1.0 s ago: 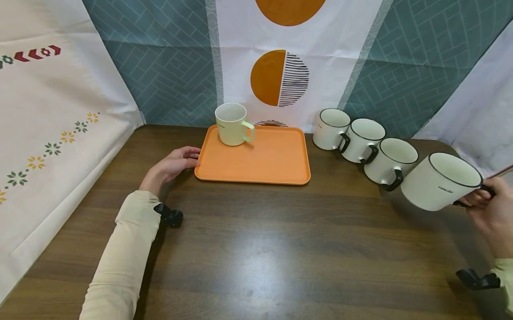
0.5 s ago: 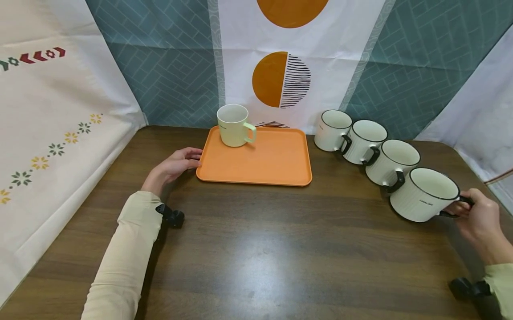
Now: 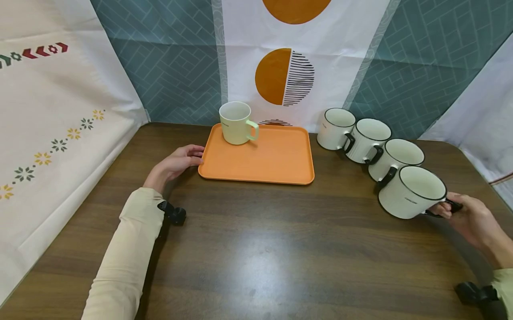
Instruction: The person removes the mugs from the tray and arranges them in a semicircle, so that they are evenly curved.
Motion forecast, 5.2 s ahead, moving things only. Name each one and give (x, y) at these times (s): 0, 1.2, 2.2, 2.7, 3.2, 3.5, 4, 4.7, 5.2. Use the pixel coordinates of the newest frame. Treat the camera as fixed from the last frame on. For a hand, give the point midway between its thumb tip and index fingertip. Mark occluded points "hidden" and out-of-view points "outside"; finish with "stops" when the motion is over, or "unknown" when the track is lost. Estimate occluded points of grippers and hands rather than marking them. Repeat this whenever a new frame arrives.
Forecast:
white mug with black rim and handle: (412, 192) (405, 192) (401, 198) stops
right hand: (446, 203) (419, 214) (444, 166) (408, 119) (348, 94) (319, 98) (280, 117) (254, 125) (247, 130)

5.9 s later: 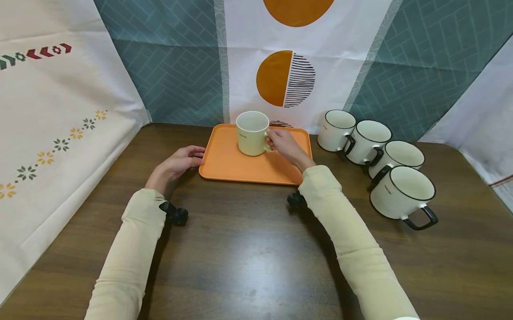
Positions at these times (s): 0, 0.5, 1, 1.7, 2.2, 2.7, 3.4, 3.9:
light green mug: (253, 133) (266, 140) (274, 146) (316, 147) (346, 170) (359, 187) (369, 201) hidden
right hand: (265, 136) (283, 142) (293, 147) (342, 152) (373, 178) (389, 198) (401, 219) unknown

